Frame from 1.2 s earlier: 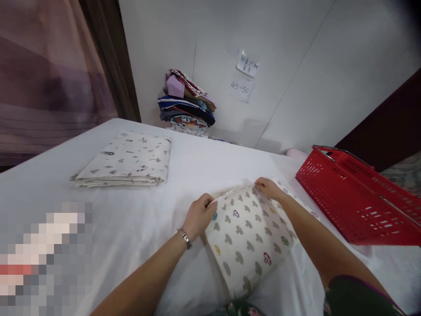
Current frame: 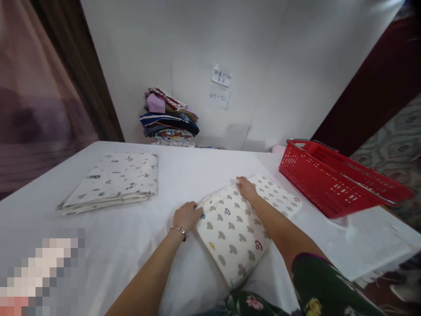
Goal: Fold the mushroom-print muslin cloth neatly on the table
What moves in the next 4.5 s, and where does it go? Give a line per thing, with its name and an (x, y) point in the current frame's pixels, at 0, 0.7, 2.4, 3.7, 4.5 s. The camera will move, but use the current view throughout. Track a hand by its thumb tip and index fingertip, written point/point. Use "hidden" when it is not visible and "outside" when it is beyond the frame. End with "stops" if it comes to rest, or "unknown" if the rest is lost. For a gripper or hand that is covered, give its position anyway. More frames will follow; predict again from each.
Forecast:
mushroom-print muslin cloth: (247, 219) (230, 220) (237, 214) stops
left hand: (200, 209)/(198, 209) (177, 205)/(176, 205) (185, 202)/(183, 202) (188, 200)/(188, 203) (188, 200)/(186, 205)
right hand: (241, 185)/(236, 178) (239, 195)/(237, 187) (255, 179)/(259, 180) (251, 175)/(250, 175) (239, 183)/(236, 182)

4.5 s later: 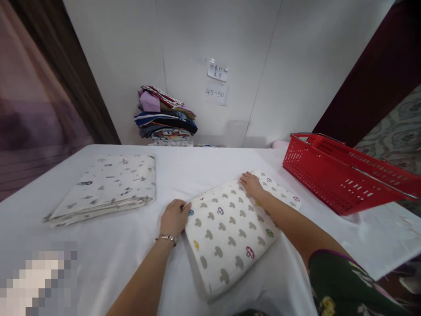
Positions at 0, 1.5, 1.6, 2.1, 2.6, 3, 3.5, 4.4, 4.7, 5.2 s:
left hand: (189, 204)/(187, 208) (215, 214)/(211, 202) (217, 218)/(211, 205) (216, 221)/(211, 205) unknown
right hand: (243, 182)/(239, 181) (215, 197)/(218, 184) (220, 193)/(222, 181) (247, 181)/(250, 175) (262, 185)/(265, 180) (262, 196)/(264, 189) (263, 204)/(265, 196) (214, 268)/(207, 241) (209, 265)/(204, 247) (207, 248)/(200, 235)

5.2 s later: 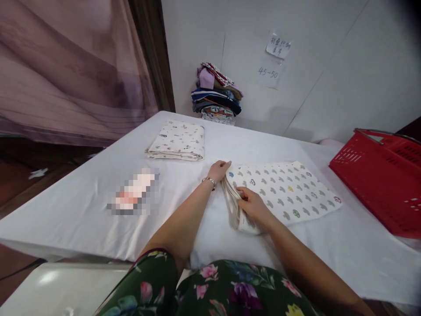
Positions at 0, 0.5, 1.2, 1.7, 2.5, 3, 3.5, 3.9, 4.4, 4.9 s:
mushroom-print muslin cloth: (280, 191) (282, 192) (290, 195) (282, 194) (279, 188) (280, 188) (271, 195) (270, 195) (269, 195) (278, 185)
left hand: (230, 163)/(227, 167) (218, 169)/(218, 167) (227, 187)/(227, 191) (229, 188)/(227, 189) (231, 187)/(227, 193) (230, 183)/(225, 188) (237, 169)/(236, 169) (234, 168)/(233, 165) (238, 165)/(237, 166) (249, 152)/(249, 148)
right hand: (239, 201)/(234, 191) (239, 200)/(234, 192) (247, 193)/(241, 192) (282, 182)/(285, 175) (283, 167)/(285, 163) (289, 164)/(284, 161) (287, 162)/(283, 162) (286, 162)/(280, 160) (290, 166)/(283, 163) (315, 156)/(309, 156)

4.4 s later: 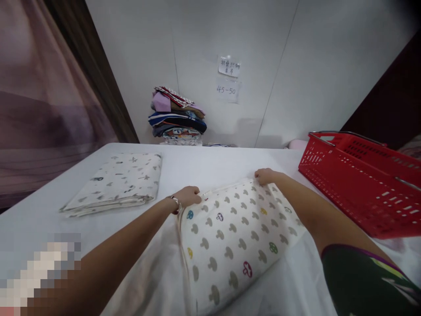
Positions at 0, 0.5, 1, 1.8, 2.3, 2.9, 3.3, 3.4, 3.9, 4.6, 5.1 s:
mushroom-print muslin cloth: (242, 230) (246, 219) (227, 134) (220, 206) (220, 211) (222, 212) (221, 212) (220, 211) stops
left hand: (198, 201)/(199, 201) (198, 191)/(202, 182) (164, 149)/(175, 140) (162, 258)/(176, 245) (177, 254)/(179, 244) (182, 266)/(186, 251) (178, 251)/(181, 248) (179, 252)/(182, 246) (173, 248)/(177, 248) (175, 254)/(181, 242) (171, 252)/(165, 246)
right hand: (263, 183)/(256, 180) (282, 170)/(276, 170) (289, 142)/(282, 138) (280, 230)/(269, 224) (264, 238)/(255, 228) (248, 243)/(240, 233) (249, 236)/(241, 230) (250, 234)/(242, 229) (246, 235)/(239, 231) (289, 223)/(284, 217) (286, 215)/(287, 211)

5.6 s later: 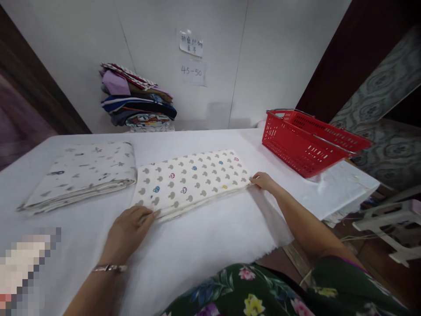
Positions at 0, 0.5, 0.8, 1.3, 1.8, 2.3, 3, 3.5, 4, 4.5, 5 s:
left hand: (156, 214)/(152, 216) (152, 215)/(150, 217) (152, 215)/(151, 218) (113, 214)/(115, 215) (139, 215)/(136, 224) (152, 203)/(142, 206) (140, 216)/(126, 208) (158, 185)/(149, 173) (162, 174)/(158, 172) (154, 170)/(149, 170) (171, 179)/(167, 168)
right hand: (250, 181)/(252, 181) (251, 180)/(254, 182) (250, 179)/(254, 180) (250, 180)/(253, 183) (255, 179)/(256, 177) (252, 182)/(254, 178) (251, 185)/(250, 179) (233, 169)/(232, 159) (223, 166)/(225, 159) stops

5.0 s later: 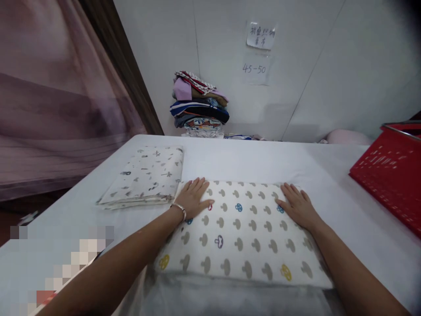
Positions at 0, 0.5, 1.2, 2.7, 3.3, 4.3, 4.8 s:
mushroom-print muslin cloth: (241, 225) (241, 225) (241, 225) (241, 225) (245, 224) (255, 218) (318, 288)
left hand: (212, 202)/(210, 185) (201, 210)/(197, 190) (201, 206)/(198, 190) (182, 279)/(200, 264) (176, 271)/(199, 253) (162, 248)/(179, 230) (99, 315)/(146, 225)
right hand: (279, 201)/(281, 187) (260, 206)/(261, 187) (279, 198)/(278, 185) (350, 292)/(320, 269) (347, 292)/(318, 266) (367, 267)/(352, 246) unknown

